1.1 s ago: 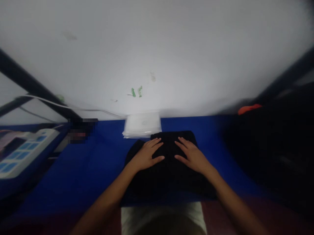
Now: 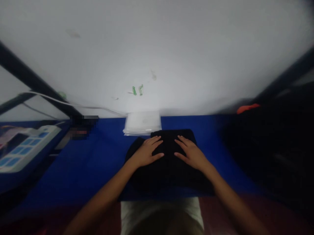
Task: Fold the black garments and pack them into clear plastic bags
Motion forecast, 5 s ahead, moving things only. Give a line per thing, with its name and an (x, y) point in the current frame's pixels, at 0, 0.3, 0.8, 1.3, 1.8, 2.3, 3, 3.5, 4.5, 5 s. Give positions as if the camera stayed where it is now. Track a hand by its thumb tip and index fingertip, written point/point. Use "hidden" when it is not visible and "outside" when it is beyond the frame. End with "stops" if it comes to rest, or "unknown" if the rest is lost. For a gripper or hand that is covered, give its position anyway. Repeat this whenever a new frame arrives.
black garment: (168, 164) (168, 164) (168, 164) (167, 161) (171, 146) (172, 151) (163, 154) (177, 153) (182, 150) (187, 151)
left hand: (163, 155)/(164, 142) (161, 160)/(162, 145) (138, 195)/(143, 182) (135, 164)/(138, 162) (157, 139)/(156, 135) (156, 159)/(156, 158) (123, 158)/(119, 152) (170, 159)/(170, 152) (151, 129)/(153, 126) (142, 133)/(147, 126)
right hand: (176, 154)/(175, 140) (178, 156)/(177, 143) (203, 200)/(195, 184) (201, 166)/(201, 169) (191, 138)/(190, 133) (205, 157)/(202, 157) (193, 159)/(192, 160) (185, 152)/(176, 148) (187, 157)/(181, 145) (192, 145)/(187, 136)

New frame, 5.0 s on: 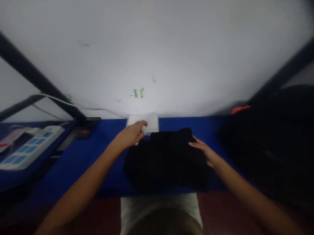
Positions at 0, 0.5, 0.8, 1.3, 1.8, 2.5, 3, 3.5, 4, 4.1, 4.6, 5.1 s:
black garment: (185, 150) (182, 161) (182, 169) (172, 159) (171, 153) (170, 152) (169, 149) (170, 147) hidden hidden hidden hidden
frosted plastic bag with logo: (146, 124) (151, 149) (160, 150) (162, 144) (163, 145) (163, 144) (160, 145) (158, 146) (155, 146) (154, 146) (162, 159) (168, 128)
left hand: (142, 132)/(147, 126) (166, 152)/(155, 157) (177, 164)/(167, 166) (163, 177)/(159, 170) (169, 170)/(169, 170) (168, 164)/(169, 165) (168, 163)/(168, 164) (157, 161)/(163, 162) (154, 159)/(160, 160) (153, 159)/(159, 161) (166, 169)/(166, 167) (152, 183)/(154, 177)
right hand: (189, 143)/(184, 135) (179, 151)/(176, 142) (172, 161)/(168, 153) (170, 154)/(169, 138) (169, 144)/(169, 136) (174, 156)/(169, 148) (164, 146)/(163, 144) (169, 155)/(168, 159) (170, 156)/(170, 158) (176, 150)/(175, 152) (177, 147)/(172, 144) (176, 128)/(172, 125)

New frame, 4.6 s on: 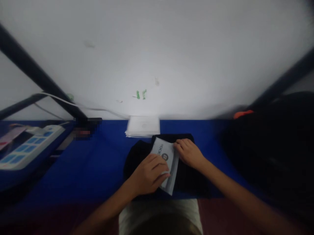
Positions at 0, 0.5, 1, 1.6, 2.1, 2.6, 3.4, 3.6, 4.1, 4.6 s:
frosted plastic bag with logo: (163, 162) (169, 130) (175, 124) stops
black garment: (179, 171) (179, 171) (179, 171) (168, 163) (169, 148) (172, 149) (158, 156) (175, 158) (183, 149) (175, 149)
left hand: (168, 173)/(168, 171) (152, 187)/(155, 181) (143, 187)/(152, 179) (135, 165)/(140, 160) (151, 139)/(149, 135) (152, 146)/(155, 145) (144, 155)/(143, 148) (170, 165)/(174, 155) (178, 154)/(171, 138) (162, 134)/(162, 125)
right hand: (178, 150)/(174, 147) (178, 131)/(174, 127) (168, 140)/(170, 128) (202, 171)/(194, 167) (188, 138)/(186, 134) (198, 151)/(194, 150) (165, 159)/(159, 147) (169, 154)/(159, 152) (209, 153)/(201, 154) (179, 158)/(169, 141)

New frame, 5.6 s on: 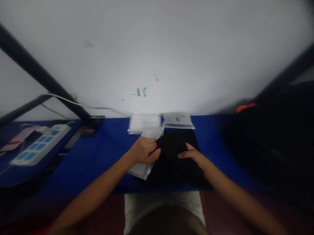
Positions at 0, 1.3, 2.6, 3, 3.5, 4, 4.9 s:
black garment: (174, 149) (170, 152) (171, 153) (167, 149) hidden hidden hidden
frosted plastic bag with logo: (147, 150) (156, 147) (156, 149) (154, 149) (148, 149) (153, 154) (176, 119)
left hand: (160, 149)/(152, 154) (162, 172)/(162, 166) (167, 166)/(169, 167) (158, 164)/(165, 164) (154, 162)/(160, 160) (159, 170)/(168, 171) (146, 185)/(150, 181)
right hand: (179, 157)/(175, 144) (167, 145)/(166, 137) (166, 150)/(169, 152) (167, 152)/(163, 149) (164, 159)/(164, 159) (165, 154)/(161, 150) (166, 138)/(166, 127)

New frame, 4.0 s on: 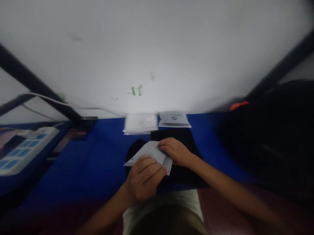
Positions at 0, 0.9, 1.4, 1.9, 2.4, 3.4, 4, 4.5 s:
frosted plastic bag with logo: (151, 155) (173, 118) stops
black garment: hidden (165, 162) (165, 162) (168, 159) (170, 142) (163, 151) (176, 151) (182, 144)
left hand: (158, 173)/(167, 173) (144, 188)/(148, 183) (134, 179)/(144, 180) (136, 160)/(139, 159) (153, 135)/(151, 132) (127, 154)/(124, 147) (170, 160)/(175, 152) (175, 153)/(174, 138)
right hand: (163, 155)/(159, 150) (163, 138)/(162, 127) (179, 174)/(169, 167) (203, 164)/(198, 162) (188, 132)/(188, 130) (190, 150)/(189, 151) (185, 152)/(169, 147) (198, 143)/(190, 137)

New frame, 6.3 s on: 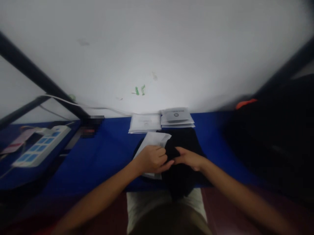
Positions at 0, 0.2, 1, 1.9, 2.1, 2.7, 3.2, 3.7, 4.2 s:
black garment: (179, 166) (179, 167) (176, 162) (178, 168) (173, 164) (164, 150) (166, 150) (170, 153) (168, 144)
frosted plastic bag with logo: (151, 149) (151, 147) (148, 150) (151, 152) (154, 149) (157, 136) (157, 143) (160, 147) (156, 147)
left hand: (171, 162)/(161, 163) (171, 166)/(160, 169) (155, 156)/(150, 164) (163, 166)/(154, 170) (167, 167)/(157, 170) (152, 165)/(152, 159) (161, 166)/(164, 166) (165, 169)/(169, 167) (159, 162)/(163, 163)
right hand: (171, 164)/(168, 156) (171, 164)/(168, 157) (176, 160)/(173, 153) (166, 161)/(162, 157) (163, 154)/(160, 150) (166, 147)/(164, 140) (163, 142)/(162, 137) (164, 152)/(163, 142) (166, 151)/(167, 152)

